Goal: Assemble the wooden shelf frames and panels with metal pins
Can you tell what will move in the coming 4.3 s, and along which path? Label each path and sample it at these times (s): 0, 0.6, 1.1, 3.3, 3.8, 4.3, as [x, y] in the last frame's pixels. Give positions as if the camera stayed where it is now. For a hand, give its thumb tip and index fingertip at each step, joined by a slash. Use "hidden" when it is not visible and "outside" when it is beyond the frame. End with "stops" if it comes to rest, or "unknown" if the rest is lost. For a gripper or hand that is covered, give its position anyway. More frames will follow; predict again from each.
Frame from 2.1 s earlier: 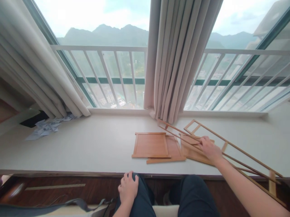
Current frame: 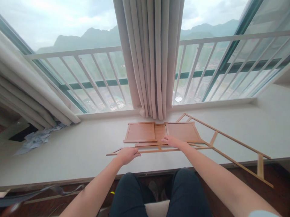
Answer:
wooden ladder-shaped side frame: [161, 149] [160, 146] [161, 147] [95, 153] [99, 123] [78, 123]
right hand: [161, 141]/[163, 143] [149, 139]/[147, 134] [149, 137]/[148, 137] [132, 164]/[142, 169] [127, 153]/[132, 148] [141, 155]/[143, 147]

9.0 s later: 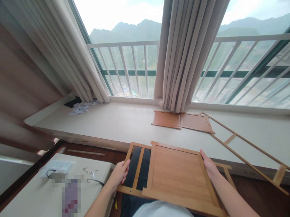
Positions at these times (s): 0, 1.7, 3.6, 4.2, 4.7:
wooden ladder-shaped side frame: [145, 169] hidden [143, 123] stops
wooden shelf panel: [179, 176] [186, 150] hidden [181, 135] [182, 135]
right hand: [198, 151]/[193, 153] [217, 142]/[212, 145] unknown

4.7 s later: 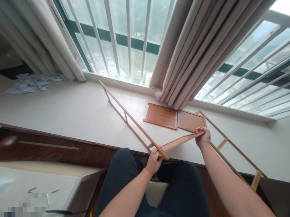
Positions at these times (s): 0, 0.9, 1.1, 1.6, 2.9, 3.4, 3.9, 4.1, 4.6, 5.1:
wooden shelf panel: [180, 142] [179, 133] [178, 134] [177, 132] [171, 126] [167, 128] [167, 134] [166, 131] [165, 133] [167, 128]
left hand: [159, 157]/[164, 150] [158, 156]/[161, 148] [158, 155]/[160, 147] [159, 157]/[159, 146] [161, 156]/[159, 141] [163, 158]/[159, 142] [154, 174]/[152, 156] [133, 190]/[136, 177] [70, 203]/[77, 200] [120, 146]/[128, 136]
right hand: [203, 127]/[201, 129] [154, 147]/[157, 150] [153, 146]/[155, 148] [153, 146]/[154, 147] [154, 142]/[152, 137] [153, 143]/[152, 145] [152, 145]/[153, 148] [151, 144]/[152, 146] [151, 143]/[151, 143] [155, 147]/[151, 145]

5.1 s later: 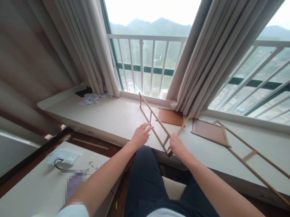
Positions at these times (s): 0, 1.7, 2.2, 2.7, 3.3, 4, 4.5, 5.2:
wooden ladder-shaped side frame: [155, 124] [165, 125] [176, 143] [198, 159] [194, 165] [205, 167] [214, 169] [220, 173]
wooden shelf panel: [183, 127] hidden hidden hidden [198, 123] [202, 136] [215, 138] [182, 170]
left hand: [148, 135]/[154, 128] [167, 121]/[165, 122] [180, 149]/[174, 148] [204, 182]/[196, 176] [190, 174]/[194, 165] [196, 198]/[207, 187] [199, 194]/[208, 183] [186, 181]/[199, 183]

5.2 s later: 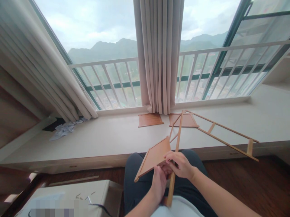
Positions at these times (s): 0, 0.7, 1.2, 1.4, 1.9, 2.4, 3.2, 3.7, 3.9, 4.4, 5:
wooden ladder-shaped side frame: [176, 148] [169, 146] [163, 144] [164, 143] [165, 139] [165, 128] [158, 122] [159, 123] [158, 123] [160, 123] [161, 125]
wooden shelf panel: [154, 158] [148, 145] [144, 146] [147, 149] [145, 152] [135, 139] [133, 130] [132, 127] [133, 128] [131, 127] [130, 133]
left hand: [156, 165]/[170, 163] [154, 161]/[155, 161] [148, 161]/[150, 174] [145, 158]/[144, 157] [154, 156]/[153, 150] [146, 145]/[142, 138] [142, 135]/[139, 132] [141, 134]/[138, 131] [141, 134]/[138, 131] [140, 134]/[140, 132] [139, 137]/[141, 131]
right hand: [169, 161]/[167, 163] [160, 156]/[157, 152] [153, 153]/[154, 158] [151, 153]/[154, 159] [154, 155]/[151, 158] [152, 134]/[155, 138] [143, 131]/[147, 132] [144, 137]/[148, 135] [143, 137]/[146, 134] [144, 137]/[144, 137] [146, 140]/[146, 140]

